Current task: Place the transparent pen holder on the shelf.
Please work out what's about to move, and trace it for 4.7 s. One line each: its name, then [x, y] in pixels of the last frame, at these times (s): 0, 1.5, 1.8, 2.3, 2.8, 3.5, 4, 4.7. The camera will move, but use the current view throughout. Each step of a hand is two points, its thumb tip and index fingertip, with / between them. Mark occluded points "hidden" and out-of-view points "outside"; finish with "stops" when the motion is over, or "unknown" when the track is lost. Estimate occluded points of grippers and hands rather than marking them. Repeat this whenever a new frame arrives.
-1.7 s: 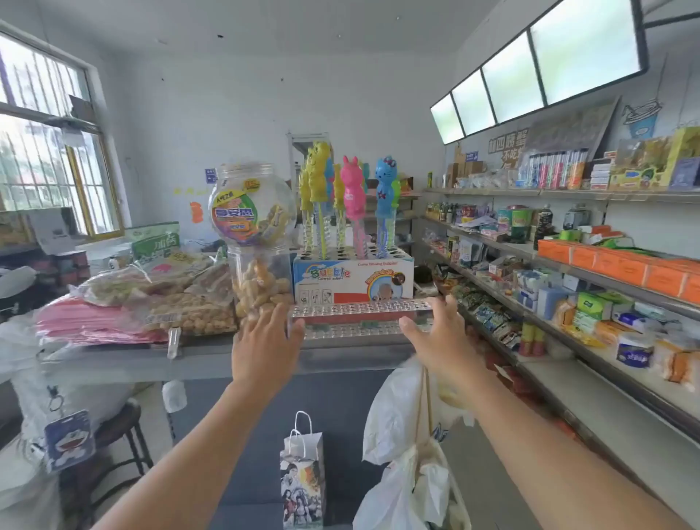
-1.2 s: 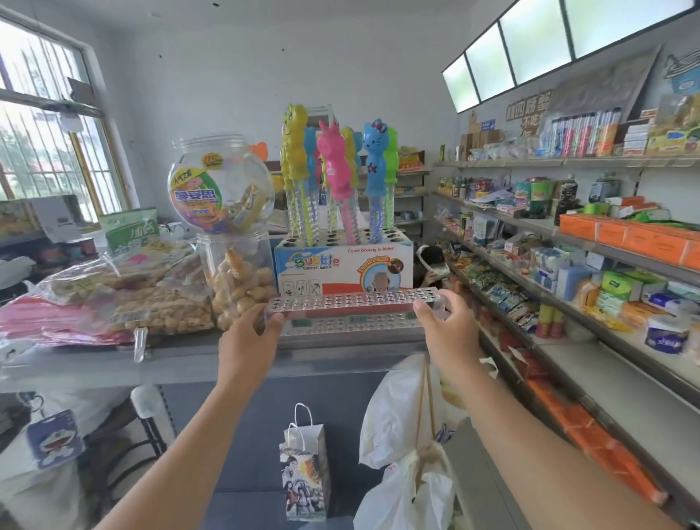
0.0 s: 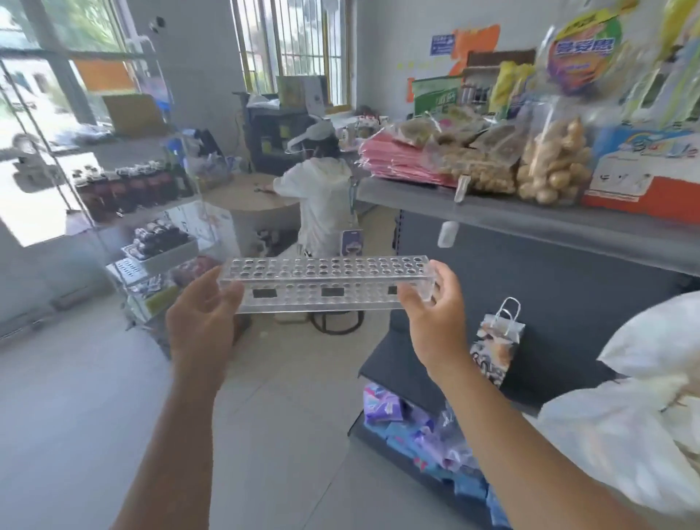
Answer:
transparent pen holder: [326, 283] [276, 172] [304, 151] [354, 144] [388, 143] [421, 144] [427, 143] [447, 135]
left hand: [240, 278]/[225, 262] [239, 160]/[235, 157] [272, 143]/[272, 137] [330, 137]/[332, 130] [367, 136]/[367, 130] [401, 138]/[401, 134] [408, 139]/[409, 134] [430, 132]/[432, 128]
right hand: [403, 281]/[427, 256] [306, 173]/[324, 166] [329, 154]/[345, 148] [376, 149]/[390, 145] [407, 147]/[419, 144] [439, 145]/[450, 142] [443, 143]/[451, 141] [462, 135]/[469, 133]

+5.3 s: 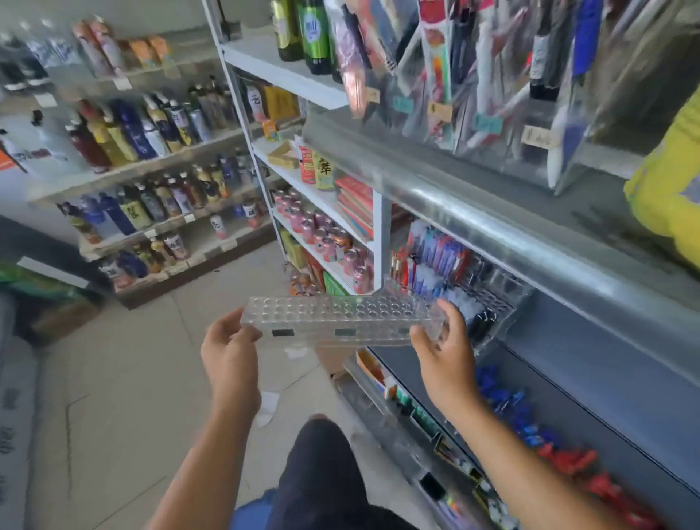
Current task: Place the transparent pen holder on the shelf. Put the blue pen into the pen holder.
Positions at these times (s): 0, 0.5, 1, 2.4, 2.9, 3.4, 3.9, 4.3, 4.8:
transparent pen holder: [343, 320] [369, 293] [389, 326] [432, 314] [434, 316] [428, 319] stops
left hand: [253, 330]/[246, 311] [310, 258]/[308, 246] [334, 293]/[343, 275] [365, 305]/[370, 288] [366, 301]/[373, 290] [364, 311]/[373, 298] [367, 315]/[376, 303] [390, 353]/[402, 339] [448, 420]/[462, 407]
right hand: [415, 325]/[434, 297] [392, 305]/[416, 293] [410, 348]/[441, 349] [432, 362]/[449, 357] [435, 364]/[453, 359] [429, 367]/[446, 362] [429, 372]/[446, 361] [427, 386]/[448, 374] [483, 457]/[507, 452]

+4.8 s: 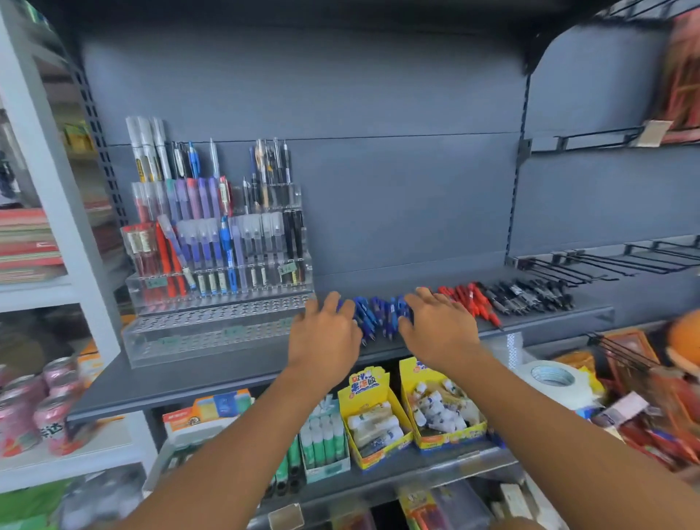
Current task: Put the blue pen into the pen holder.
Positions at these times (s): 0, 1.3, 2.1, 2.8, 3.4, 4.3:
bunch of dark blue pens: [366, 317] [368, 304] [366, 306] [373, 303] [372, 303] [367, 302]
pile of red, black and blue pens: [472, 301] [450, 306] [449, 306] [445, 308] [440, 309] [421, 309]
left hand: [352, 320]/[347, 304] [389, 295]/[361, 307] [376, 298]/[355, 299] [394, 294]/[365, 298] [401, 300]/[369, 298] [404, 296]/[367, 294]
right hand: [403, 314]/[407, 299] [522, 280]/[538, 290] [501, 280]/[513, 287] [483, 284]/[488, 288] [463, 289]/[476, 293] [436, 287]/[442, 302]

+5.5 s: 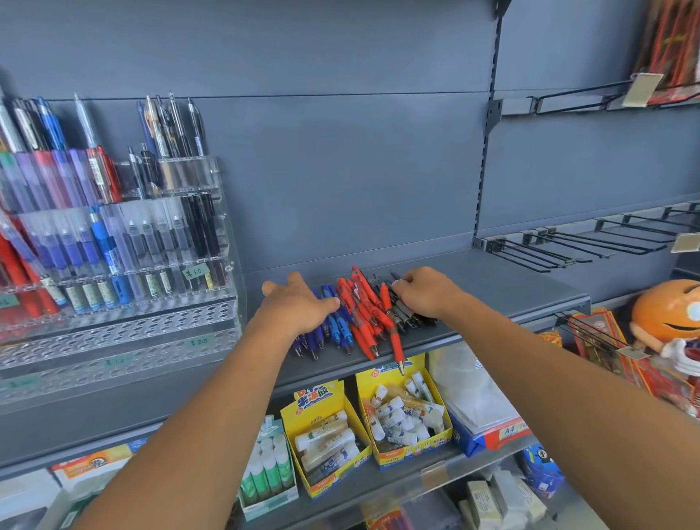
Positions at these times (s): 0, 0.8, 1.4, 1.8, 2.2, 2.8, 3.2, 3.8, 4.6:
bunch of dark blue pens: [310, 333] [307, 329] [312, 328] [306, 329] [304, 326] [300, 316] [287, 313] [264, 285] outside
pile of red, black and blue pens: [370, 311] [364, 314] [370, 318] [370, 317] [362, 322] [359, 326] [362, 324] [369, 322] [405, 297]
left hand: [339, 298]/[297, 278] [318, 302]/[276, 294] [329, 302]/[287, 304] [331, 306]/[292, 312] [331, 308]/[296, 312] [319, 315]/[308, 315] [306, 311]/[298, 307] [284, 295]/[284, 297] [15, 340]/outside
right hand: [397, 281]/[410, 298] [382, 279]/[402, 303] [364, 265]/[374, 279] [365, 258]/[368, 266] [345, 272]/[360, 272] [340, 267]/[356, 276] [341, 262]/[355, 280] [316, 255]/[325, 264] outside/[9, 217]

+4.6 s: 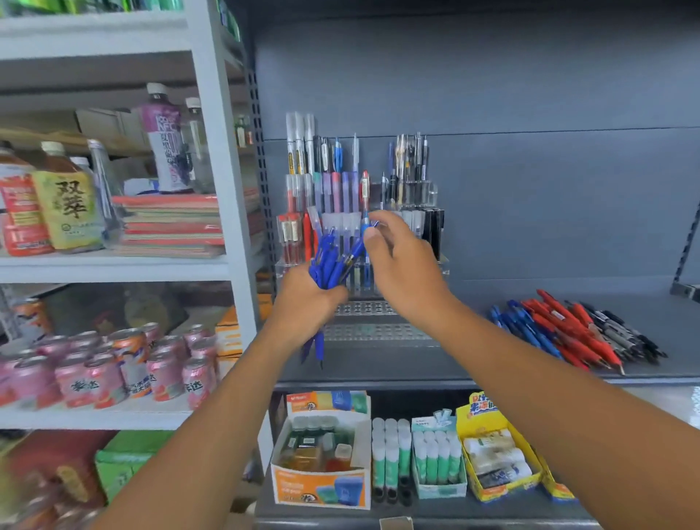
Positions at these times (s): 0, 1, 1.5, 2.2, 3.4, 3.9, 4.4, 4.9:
bunch of dark blue pens: [326, 284] [317, 303] [304, 299] [313, 283] [268, 294] [244, 308] [249, 305] [256, 305]
blue pen: hidden hidden hidden hidden [294, 239] [276, 255] [277, 261] [280, 280]
left hand: [341, 295]/[324, 299] [341, 323]/[333, 324] [331, 310]/[330, 299] [332, 299]/[328, 289] [290, 307]/[286, 302] [266, 317]/[261, 308] [270, 316]/[267, 310] [273, 318]/[268, 311]
right hand: [370, 227]/[365, 214] [318, 264]/[307, 254] [306, 264]/[294, 259] [335, 221]/[318, 237] [294, 223]/[297, 186] [276, 244]/[272, 207] [281, 251]/[273, 216] [284, 269]/[276, 248]

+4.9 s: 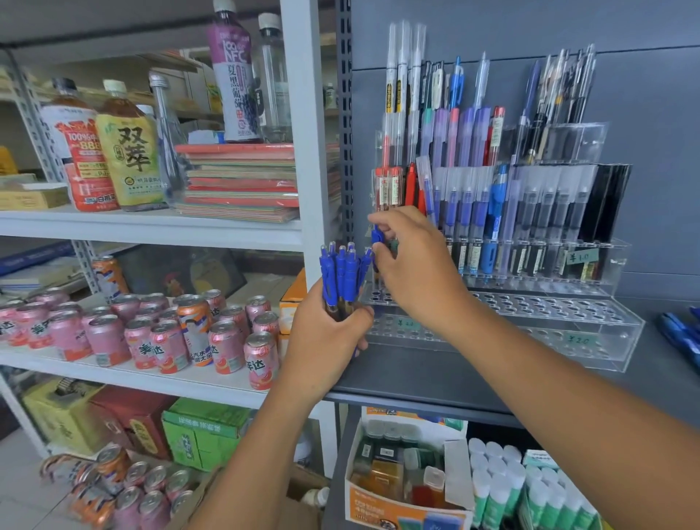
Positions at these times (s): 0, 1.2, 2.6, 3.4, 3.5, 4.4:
bunch of dark blue pens: [342, 287] [360, 290] [368, 284] [361, 280] [362, 281] [354, 279]
blue pen: [377, 257] [384, 243] stops
blue pen: hidden hidden hidden [385, 260] [384, 263] [408, 238]
left hand: [365, 307]/[358, 297] [379, 307]/[384, 296] [381, 293]/[385, 286] [380, 288]/[382, 283] [380, 284]/[384, 277] [372, 287]/[368, 278]
right hand: [380, 242]/[369, 213] [421, 224]/[413, 211] [396, 219]/[388, 184] [404, 240]/[387, 224] [395, 248]/[381, 233] [421, 210]/[433, 171]

